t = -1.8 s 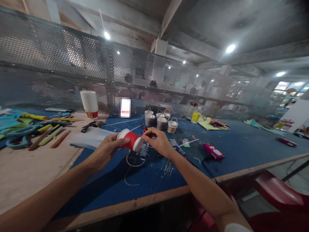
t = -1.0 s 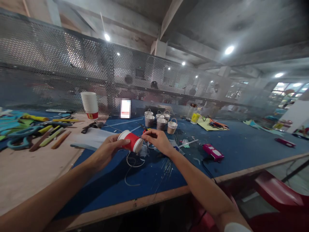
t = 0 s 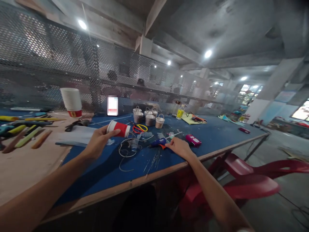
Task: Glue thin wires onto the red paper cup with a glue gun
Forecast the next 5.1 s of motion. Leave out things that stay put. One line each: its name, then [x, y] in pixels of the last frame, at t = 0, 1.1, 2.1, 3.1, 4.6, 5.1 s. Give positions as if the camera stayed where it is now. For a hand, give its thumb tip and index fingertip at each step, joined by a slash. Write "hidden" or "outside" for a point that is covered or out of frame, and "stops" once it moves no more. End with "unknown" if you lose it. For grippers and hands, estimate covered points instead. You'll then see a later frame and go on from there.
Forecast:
blue hot glue gun: [160, 143] [147, 114] [142, 132] [142, 132] [143, 129] [143, 128]
right hand: [166, 144]/[170, 145] [146, 124]/[147, 124] [140, 138]/[142, 138] [141, 138]/[142, 137] [141, 135]/[143, 135] [142, 135]/[142, 135]

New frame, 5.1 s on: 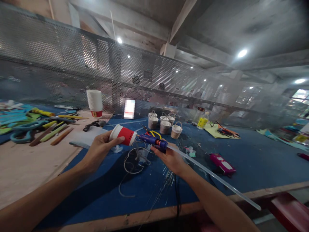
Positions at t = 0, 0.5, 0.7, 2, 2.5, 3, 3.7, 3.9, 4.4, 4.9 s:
red and white paper cup: [123, 135] [123, 135] [123, 135] [123, 134] [124, 136] [123, 135] [128, 140] stops
blue hot glue gun: [154, 142] [155, 140] [156, 140] [177, 151] [176, 156] [183, 160] stops
right hand: [152, 149]/[153, 148] [152, 148]/[153, 146] [152, 147]/[153, 146] [180, 155]/[183, 161] [181, 155]/[183, 156] [132, 152]/[137, 144] [140, 140]/[141, 142] [140, 140]/[140, 142] [142, 139]/[142, 141] [143, 139]/[143, 140]

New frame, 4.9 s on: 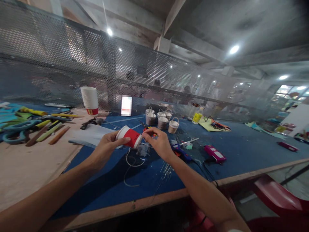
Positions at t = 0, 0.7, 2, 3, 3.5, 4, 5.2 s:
left hand: [132, 137]/[132, 137] [131, 138]/[133, 136] [129, 137]/[131, 135] [127, 133]/[127, 134] [126, 133]/[124, 133] [130, 136]/[132, 133] [130, 136]/[130, 135]

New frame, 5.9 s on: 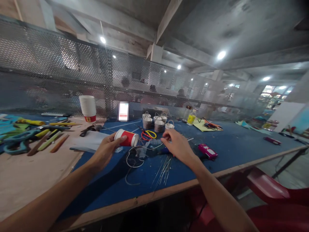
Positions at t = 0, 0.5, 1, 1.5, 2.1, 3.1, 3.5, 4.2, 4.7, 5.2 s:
red and white paper cup: [127, 139] [127, 139] [126, 138] [126, 139] [123, 137] [121, 135] stops
blue hot glue gun: [166, 151] [166, 151] [177, 151] [162, 139] [149, 124] [147, 139] [147, 139] [147, 138] [148, 137] [148, 136]
left hand: [129, 136]/[128, 137] [130, 138]/[128, 136] [129, 136]/[128, 135] [129, 136]/[128, 136] [126, 134]/[126, 135] [123, 132]/[124, 133] [123, 133]/[123, 134] stops
right hand: [163, 139]/[163, 137] [180, 156]/[185, 158] [182, 153]/[185, 157] [172, 151]/[167, 142] [150, 136]/[150, 133] [146, 146]/[149, 146] [147, 145]/[149, 146] [147, 144]/[150, 145] [147, 144]/[151, 145] [147, 143]/[148, 142]

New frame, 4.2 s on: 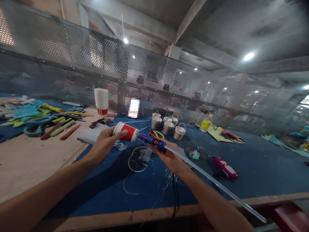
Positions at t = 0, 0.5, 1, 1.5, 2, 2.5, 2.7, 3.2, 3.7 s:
blue hot glue gun: [154, 142] [155, 141] [155, 140] [155, 139] [156, 139] stops
right hand: [152, 148]/[157, 149] [153, 147]/[157, 149] [153, 146]/[155, 145] [153, 147]/[155, 145] [153, 146]/[154, 142] [153, 147]/[154, 145] [153, 143]/[153, 140] [152, 145]/[153, 141] [152, 146]/[153, 147]

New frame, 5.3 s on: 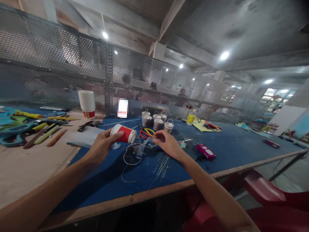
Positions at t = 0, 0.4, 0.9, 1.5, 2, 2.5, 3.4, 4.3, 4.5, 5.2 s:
red and white paper cup: [124, 134] [122, 133] [125, 138] stops
left hand: [126, 135]/[125, 133] [124, 131]/[124, 131] [128, 136]/[128, 136] [130, 138]/[130, 138] [129, 137]/[130, 137] [129, 137]/[130, 136] [127, 136]/[129, 134] [129, 139]/[128, 137] [129, 137]/[128, 135] [128, 139]/[128, 134]
right hand: [154, 140]/[154, 136] [136, 142]/[137, 137] [139, 133]/[140, 134] [141, 131]/[141, 133] [142, 132]/[142, 133] [141, 133]/[142, 135] [140, 135]/[140, 137] stops

